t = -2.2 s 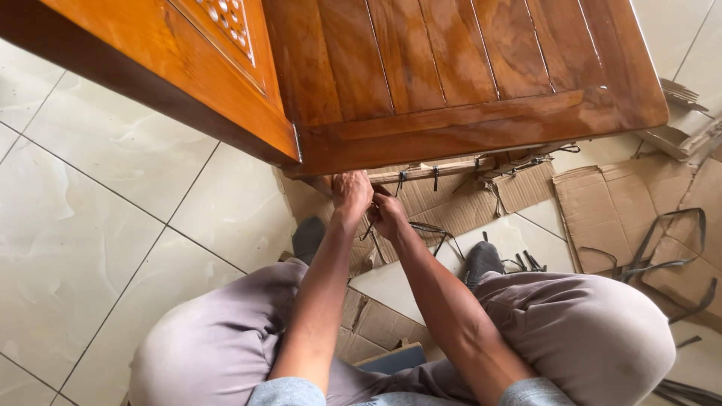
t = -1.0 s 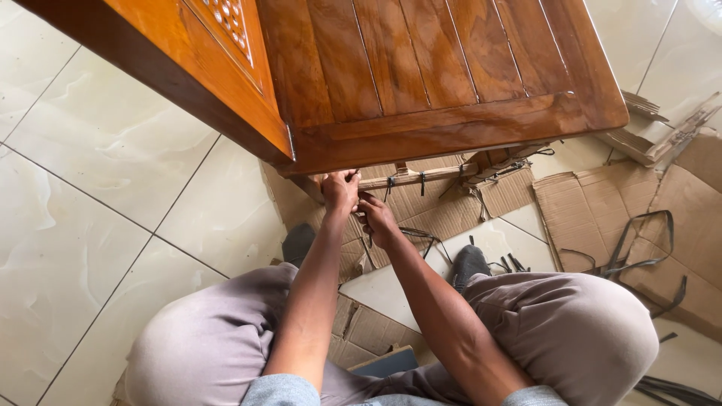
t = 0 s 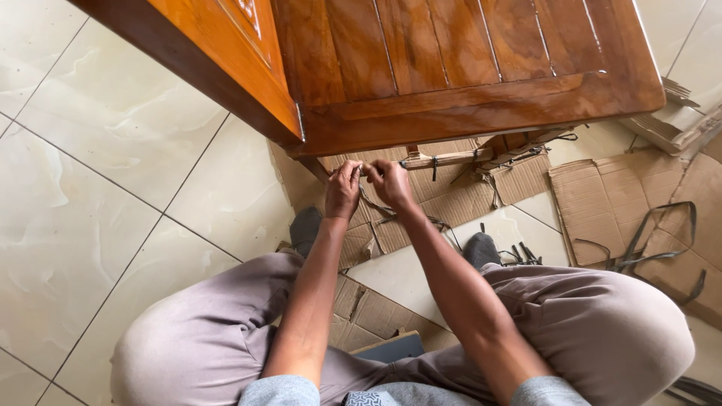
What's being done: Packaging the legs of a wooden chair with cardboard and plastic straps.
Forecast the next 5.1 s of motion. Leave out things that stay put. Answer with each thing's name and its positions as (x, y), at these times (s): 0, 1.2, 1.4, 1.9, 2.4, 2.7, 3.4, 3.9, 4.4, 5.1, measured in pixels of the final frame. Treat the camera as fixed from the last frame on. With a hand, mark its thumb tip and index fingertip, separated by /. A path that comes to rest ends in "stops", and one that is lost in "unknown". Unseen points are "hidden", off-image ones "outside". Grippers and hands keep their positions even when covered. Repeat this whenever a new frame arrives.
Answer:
left hand: (360, 168)/(362, 166) (368, 173)/(363, 167) (366, 173)/(365, 169) (364, 170)/(365, 167) (364, 168)/(366, 166) (364, 170)/(366, 171) (370, 173)/(371, 174) stops
right hand: (366, 168)/(365, 173) (370, 189)/(375, 177) (367, 192)/(367, 186) (365, 189)/(368, 187) (368, 195)/(375, 195) (366, 196)/(364, 196) (371, 194)/(369, 183) (371, 187)/(369, 187) (371, 178)/(369, 176) (373, 174)/(374, 173)

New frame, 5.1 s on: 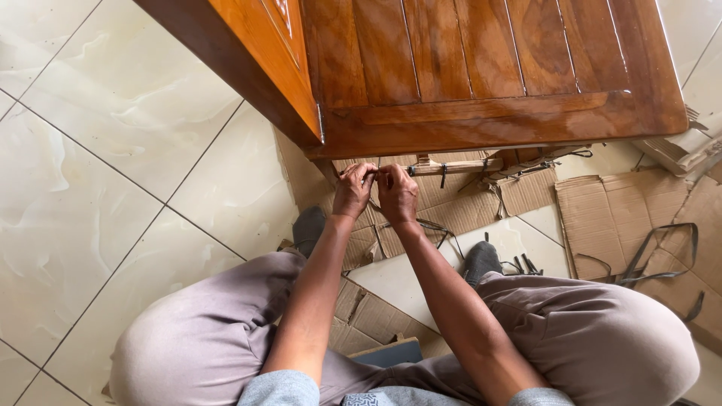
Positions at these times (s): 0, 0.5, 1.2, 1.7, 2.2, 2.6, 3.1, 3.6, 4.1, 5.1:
left hand: (375, 173)/(378, 172) (373, 172)/(377, 172) (369, 175)/(372, 169) (372, 166)/(370, 169) (367, 161)/(368, 161) (370, 162)/(370, 164) stops

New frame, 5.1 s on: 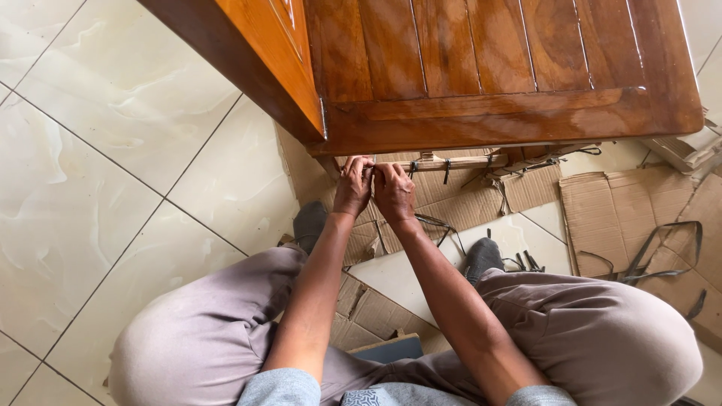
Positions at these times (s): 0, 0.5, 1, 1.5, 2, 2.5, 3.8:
right hand: (377, 170)/(376, 169) (378, 172)/(378, 169) (378, 172)/(377, 167) (377, 173)/(376, 168) (377, 176)/(379, 173) (379, 183)/(381, 184) (375, 187)/(378, 186)

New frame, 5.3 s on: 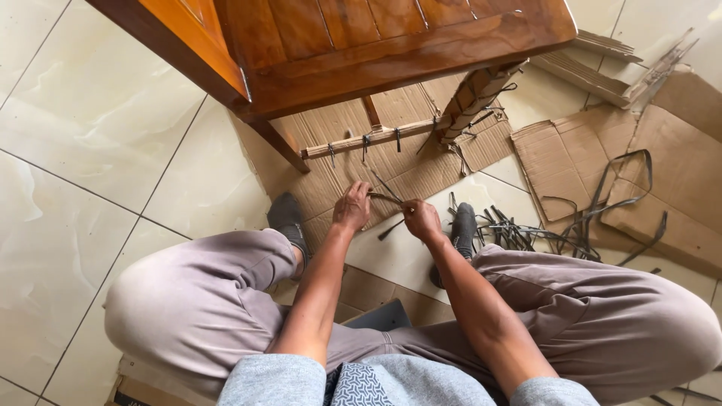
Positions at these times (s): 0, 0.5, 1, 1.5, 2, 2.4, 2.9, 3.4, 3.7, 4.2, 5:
folded corrugated cardboard strip: (581, 77) (581, 77) (581, 77) (581, 77) (581, 77) (581, 77) (581, 77) (581, 77) outside (689, 19) outside
curved black plastic strap: (387, 198) (388, 197) (386, 194) (389, 199) (354, 192) (392, 192) stops
left hand: (366, 199)/(371, 190) (360, 207)/(364, 203) (364, 210)/(367, 208) (368, 210)/(371, 206) (377, 208)/(377, 206) (435, 200)/(441, 196) (469, 189)/(470, 173) (462, 202)/(459, 175) (461, 202)/(457, 172) (476, 190)/(466, 171) (521, 167)/(522, 149)
right hand: (404, 210)/(400, 207) (433, 205)/(432, 200) (409, 214)/(409, 209) (410, 211)/(412, 215) (435, 185)/(436, 189) (567, 154)/(567, 160) (577, 149)/(579, 150) (561, 118)/(566, 117) (574, 117)/(569, 115) (552, 147)/(559, 142) (519, 198)/(521, 185)

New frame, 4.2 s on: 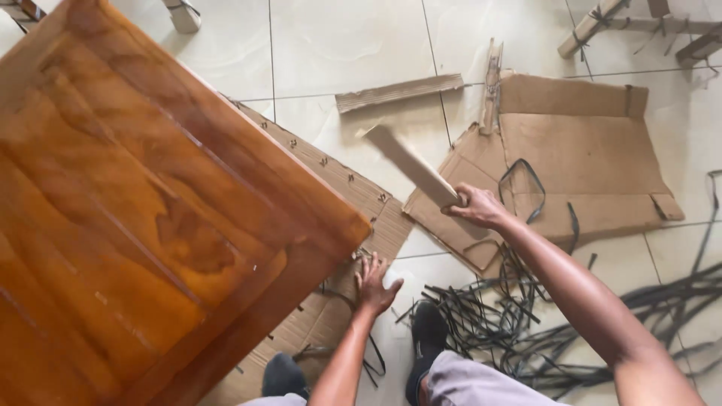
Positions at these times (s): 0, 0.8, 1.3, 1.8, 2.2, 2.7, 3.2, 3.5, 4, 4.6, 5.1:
varnished wooden chair: (135, 226) (135, 226) (135, 226) (143, 219) (159, 209) (197, 174) (206, 170) (206, 163) (195, 189) (188, 183) (250, 166)
folded corrugated cardboard strip: (420, 175) (384, 352) (318, 345) (317, 341) (324, 342) (306, 379) (238, 358) (240, 353) (224, 378) (220, 369) (285, 350)
large flat corrugated cardboard sheet: (344, 197) (344, 197) (344, 197) (344, 197) (266, 290) (212, 346) outside outside outside outside outside
left hand: (404, 285)/(386, 264) (390, 330)/(380, 310) (334, 320)/(321, 290) (334, 319)/(327, 289) (341, 324)/(336, 302) (315, 340)/(311, 331) (244, 351)/(239, 330) (235, 338)/(234, 327) (222, 352)/(206, 324) (267, 310)/(230, 310) (318, 313)/(297, 285)
right hand: (444, 214)/(451, 200) (420, 338)/(420, 308) (344, 256)/(343, 191) (348, 210)/(320, 166) (363, 170)/(324, 129) (375, 105)/(329, 66) (379, 109)/(335, 60) (375, 113)/(354, 56) (344, 213)/(348, 145) (295, 238)/(248, 214) (358, 180)/(332, 147)

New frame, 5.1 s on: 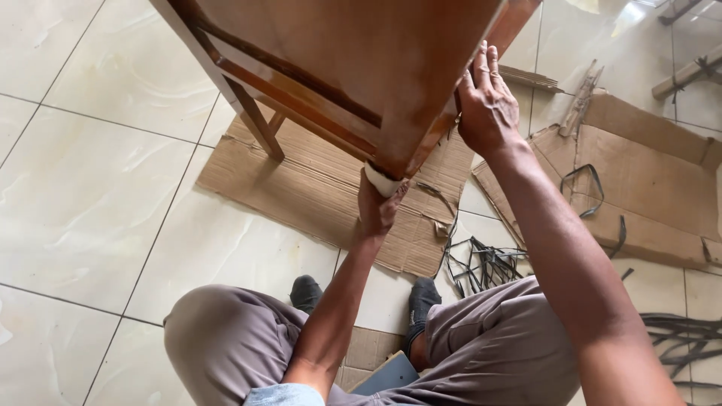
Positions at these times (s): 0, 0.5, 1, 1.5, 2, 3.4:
varnished wooden chair: (378, 68) (388, 75) (386, 89) stops
folded corrugated cardboard strip: (384, 183) (388, 174) (385, 172) (389, 168) (385, 172) (383, 167)
curved black plastic strap: (435, 193) (435, 193) (435, 193) (435, 193) (435, 193) (473, 223)
large flat corrugated cardboard sheet: (333, 186) (348, 180) (340, 177) stops
left hand: (396, 187)/(385, 163) (415, 178)/(395, 157) (422, 175)/(398, 154) (425, 173)/(400, 152) (420, 173)/(396, 152) (415, 171)/(394, 152)
right hand: (468, 92)/(462, 59) (473, 109)/(477, 61) (465, 205)/(467, 193) (443, 255)/(444, 243) (448, 252)/(448, 233) (472, 225)/(474, 227)

